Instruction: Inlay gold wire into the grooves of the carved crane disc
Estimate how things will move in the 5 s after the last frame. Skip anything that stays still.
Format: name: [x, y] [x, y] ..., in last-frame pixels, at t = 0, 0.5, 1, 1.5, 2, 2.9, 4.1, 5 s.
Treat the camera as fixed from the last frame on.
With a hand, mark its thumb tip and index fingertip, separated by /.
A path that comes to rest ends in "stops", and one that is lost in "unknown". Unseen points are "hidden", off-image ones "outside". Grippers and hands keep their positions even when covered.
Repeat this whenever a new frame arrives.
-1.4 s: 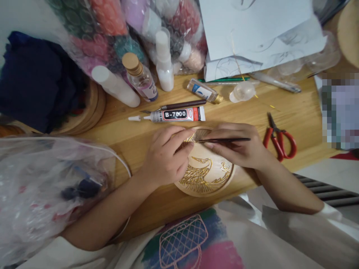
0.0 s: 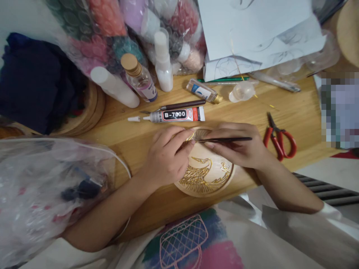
dark tweezers: [227, 139] [225, 140] [224, 146] [227, 144] [227, 143] [226, 144] stops

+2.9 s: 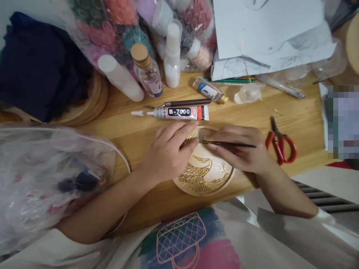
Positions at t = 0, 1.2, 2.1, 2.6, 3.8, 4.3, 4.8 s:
left hand: [191, 145]/[198, 141] [191, 149]/[200, 149] stops

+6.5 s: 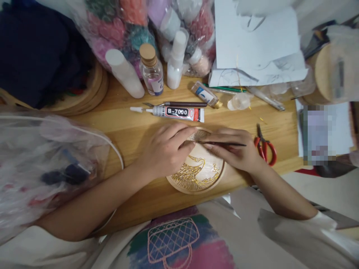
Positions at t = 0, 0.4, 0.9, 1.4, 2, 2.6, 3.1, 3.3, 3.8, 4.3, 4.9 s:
left hand: [190, 146]/[193, 145] [191, 145]/[192, 145] [189, 146]/[192, 144] [191, 147]/[194, 146] [187, 146]/[193, 144] [187, 147]/[192, 145] [181, 146]/[189, 144] stops

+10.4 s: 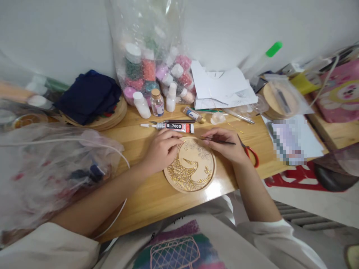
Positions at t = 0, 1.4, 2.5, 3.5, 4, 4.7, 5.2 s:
dark tweezers: [219, 141] [237, 125] [249, 197] [231, 129] [218, 138] [232, 140] [232, 140]
B-7000 glue tube: [175, 126] [175, 126] [175, 126] [175, 126] [178, 127] [209, 134] [218, 129]
small white glue cap: [145, 125] [145, 125] [145, 125] [145, 125] hidden hidden [181, 132]
left hand: [176, 142]/[184, 144] [185, 139]/[195, 137] [221, 253]/[202, 240] [159, 138]/[160, 135] [163, 130]/[166, 125] [199, 141]/[198, 135] [191, 120]/[190, 124]
right hand: [203, 143]/[203, 137] [237, 123]/[232, 125] [247, 201]/[241, 202] [229, 128]/[225, 128] [220, 137]/[215, 138] [219, 119]/[197, 133] [226, 116]/[216, 126]

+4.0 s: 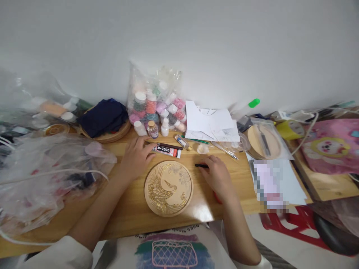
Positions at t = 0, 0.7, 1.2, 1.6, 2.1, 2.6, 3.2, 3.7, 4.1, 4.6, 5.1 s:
dark tweezers: [203, 166] [214, 171] stops
B-7000 glue tube: [167, 150] [185, 164] [192, 162] [208, 168] [201, 173] [197, 175] stops
small white glue cap: hidden hidden [163, 158] [168, 146] [167, 150] [170, 150] stops
left hand: [153, 152]/[157, 148] [174, 169]/[174, 164] [169, 152]/[169, 154] [174, 139]/[173, 141] [175, 143]/[175, 147] [176, 144]/[176, 147] stops
right hand: [202, 166]/[198, 165] [192, 155]/[177, 161] [195, 155]/[190, 159] [204, 157]/[197, 160] [189, 163]/[189, 168] [183, 164]/[184, 170] stops

